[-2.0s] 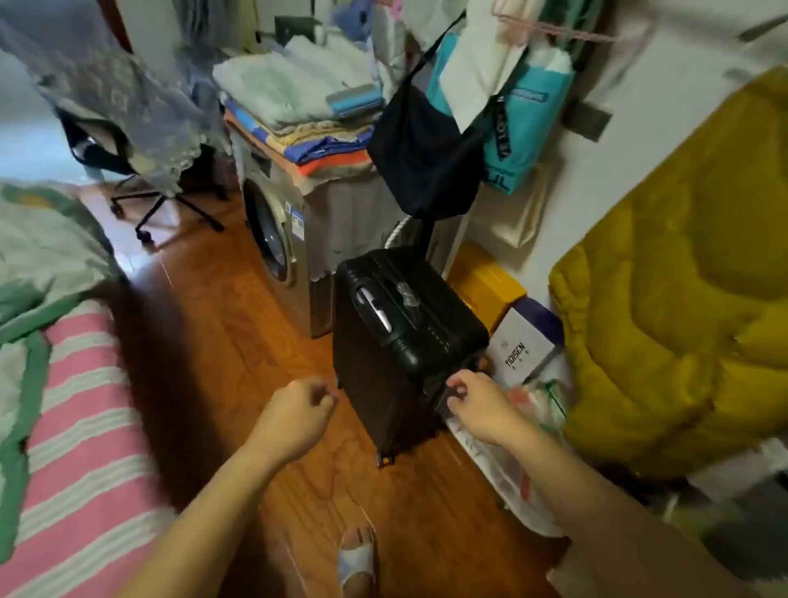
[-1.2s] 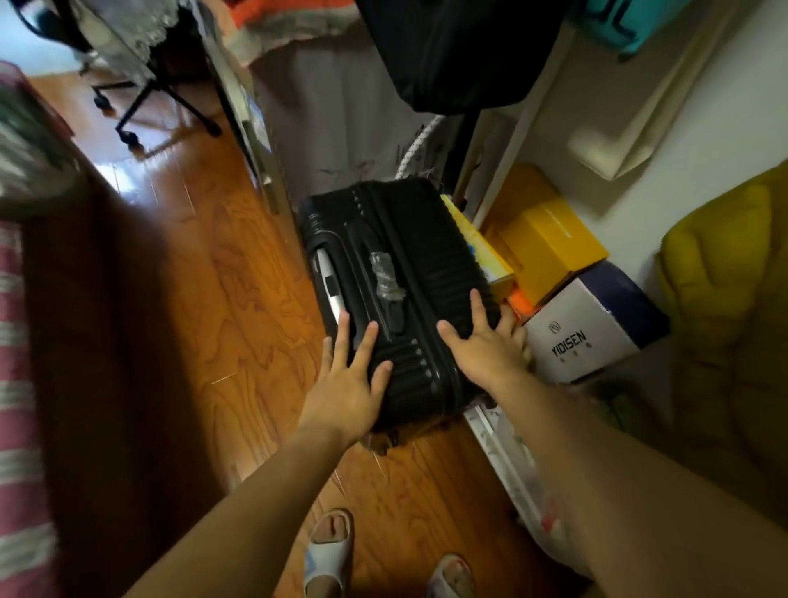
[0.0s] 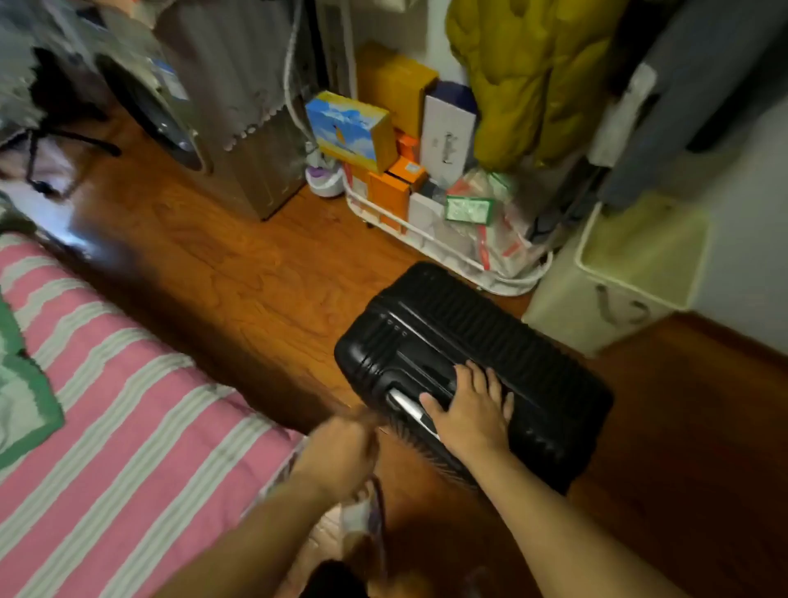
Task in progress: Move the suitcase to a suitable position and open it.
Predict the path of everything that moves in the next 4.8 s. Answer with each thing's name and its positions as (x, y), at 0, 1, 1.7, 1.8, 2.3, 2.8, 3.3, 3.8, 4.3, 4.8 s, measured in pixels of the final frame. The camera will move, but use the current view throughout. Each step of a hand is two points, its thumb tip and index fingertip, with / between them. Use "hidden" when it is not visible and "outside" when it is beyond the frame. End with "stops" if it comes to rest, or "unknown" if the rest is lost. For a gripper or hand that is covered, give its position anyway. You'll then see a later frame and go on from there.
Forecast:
black hard-shell suitcase: (474, 382) outside outside outside outside outside outside outside outside outside
left hand: (376, 438)/(386, 422) outside outside outside outside outside outside outside outside outside
right hand: (425, 393)/(458, 360) outside outside outside outside outside outside outside outside outside

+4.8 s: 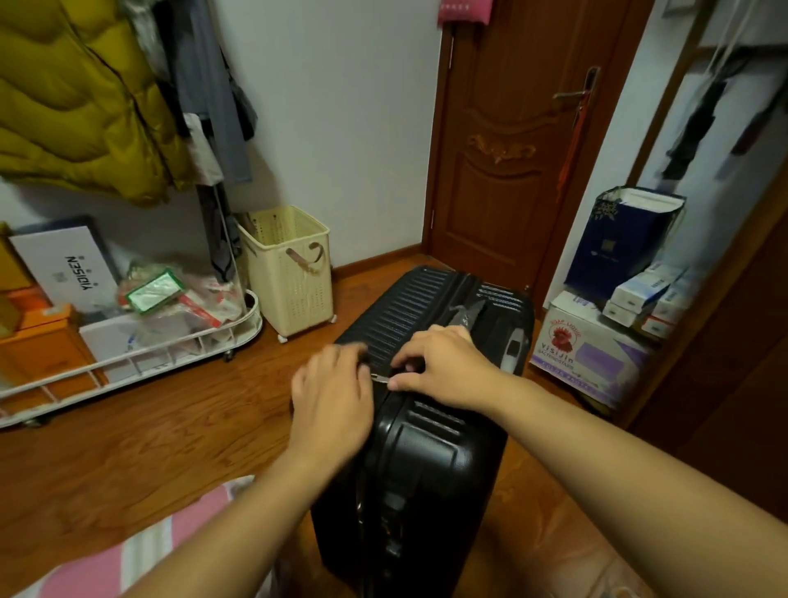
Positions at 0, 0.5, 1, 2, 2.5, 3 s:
black hard-shell suitcase: (416, 425) (393, 411) (384, 379) (414, 340) (412, 340) (362, 352)
left hand: (359, 358)/(365, 351) (323, 355)/(338, 342) (287, 298)/(295, 279) (433, 324)/(431, 293) (397, 310)/(396, 287) (306, 292)/(302, 300)
right hand: (384, 377)/(389, 361) (347, 354)/(365, 365) (432, 283)/(444, 288) (455, 370)/(451, 371) (474, 313)/(468, 323) (372, 328)/(369, 316)

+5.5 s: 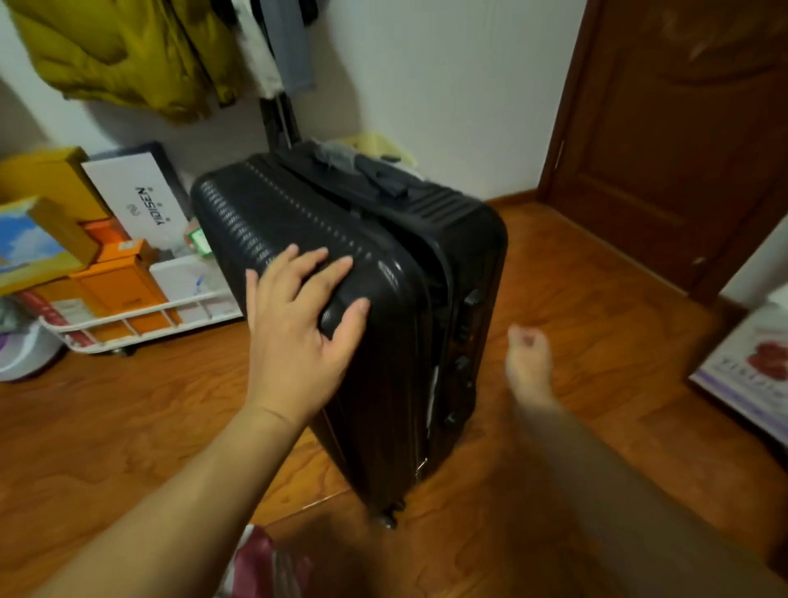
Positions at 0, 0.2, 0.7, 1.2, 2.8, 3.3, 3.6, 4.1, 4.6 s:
black hard-shell suitcase: (369, 314) (350, 320) (362, 318) (387, 207) (514, 253) (449, 308) (450, 318) (446, 319) (452, 320)
left hand: (359, 300)/(346, 263) (334, 331)/(314, 273) (392, 339)/(297, 255) (345, 225)/(309, 247) (563, 268)/(534, 253) (504, 300)/(489, 285) (414, 393)/(405, 392) (404, 412)/(407, 413) (435, 407)/(435, 408)
right hand: (511, 328)/(511, 331) (433, 238)/(441, 198) (457, 231)/(449, 205) (466, 175)/(489, 185) unknown

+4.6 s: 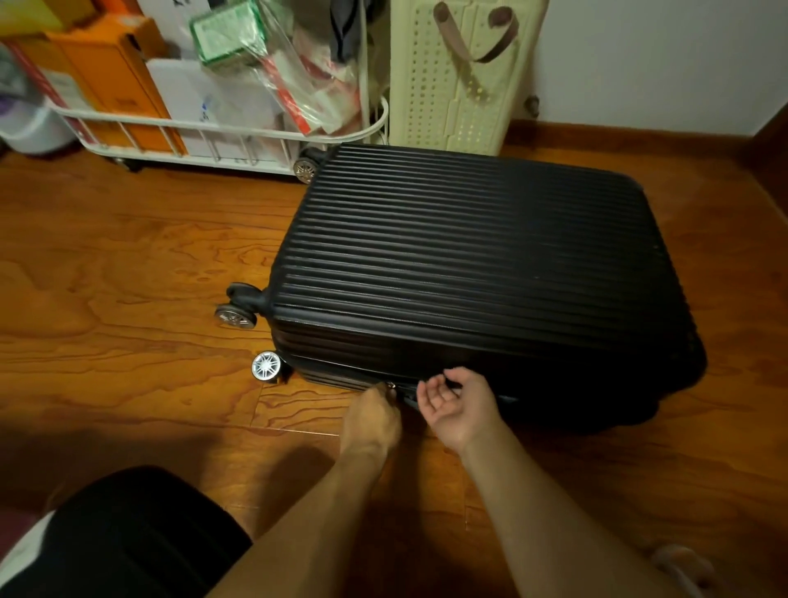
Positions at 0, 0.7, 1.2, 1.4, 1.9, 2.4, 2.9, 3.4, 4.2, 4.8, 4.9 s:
black hard-shell suitcase: (480, 284) (505, 276) (488, 276) (500, 281) (503, 315) (510, 310) (522, 351) (511, 370) (546, 368) (557, 374) (561, 360)
left hand: (391, 396)/(393, 397) (309, 389)/(312, 397) (287, 371)/(291, 375) (289, 371)/(293, 372) (390, 466)/(392, 453) (369, 441)/(371, 449) (335, 380)/(336, 393) (327, 389)/(330, 393) (364, 363)/(359, 370) (527, 346)/(511, 302) (530, 343)/(512, 301)
right hand: (441, 374)/(439, 373) (519, 380)/(522, 378) (413, 391)/(411, 395) (457, 400)/(451, 397) (535, 448)/(516, 446) (374, 452)/(407, 455) (436, 493)/(434, 466) (334, 356)/(328, 319) (393, 328)/(399, 309) (717, 401)/(687, 416) (693, 422)/(668, 436)

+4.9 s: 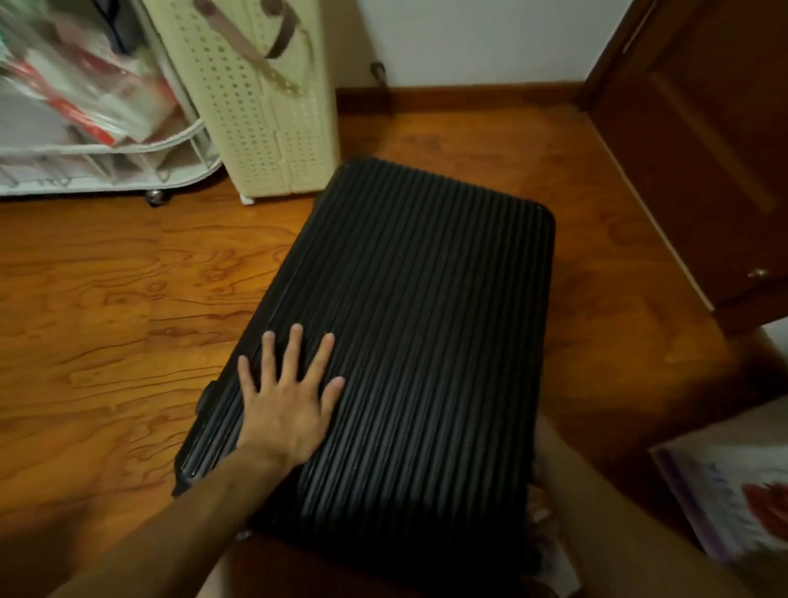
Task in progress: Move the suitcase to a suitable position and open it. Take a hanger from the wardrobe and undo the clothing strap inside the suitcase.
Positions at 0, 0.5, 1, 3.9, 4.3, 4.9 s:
black hard-shell suitcase: (388, 370) (396, 345) (350, 316) (242, 359) (256, 526) outside
left hand: (338, 375)/(325, 331) (347, 366)/(318, 340) (225, 283)/(262, 263) (94, 273)/(92, 269) (159, 335)/(179, 328) (234, 379)/(242, 375)
right hand: (507, 392)/(492, 406) (507, 389)/(481, 412) (494, 322)/(513, 401) (199, 446)/(209, 454) outside outside

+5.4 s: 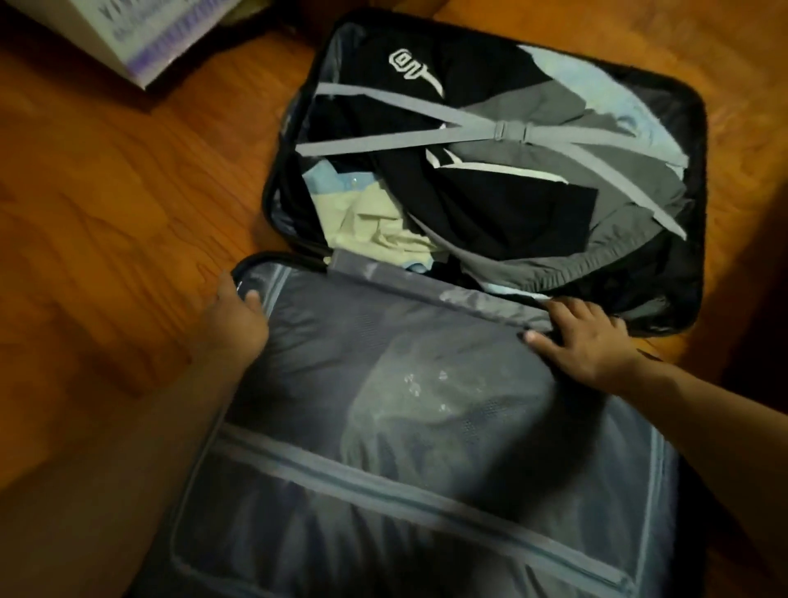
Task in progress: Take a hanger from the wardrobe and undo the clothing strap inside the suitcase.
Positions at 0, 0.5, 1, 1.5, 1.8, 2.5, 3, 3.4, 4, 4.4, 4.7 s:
black hard-shell suitcase: (449, 296) (485, 285) (545, 249) (569, 199) (621, 118) (713, 9) outside outside outside stops
left hand: (253, 287)/(222, 273) (282, 226)/(276, 232) (302, 463)/(341, 424) (354, 365)/(379, 350) (391, 255)/(413, 248) (544, 132)/(525, 152) (579, 24)/(552, 9) outside outside outside unknown
right hand: (531, 327)/(543, 305) (554, 344)/(577, 350) (410, 444)/(425, 394) (476, 518)/(475, 450) (523, 358)/(544, 323) (660, 225)/(657, 220) (713, 87)/(704, 96) outside outside outside unknown

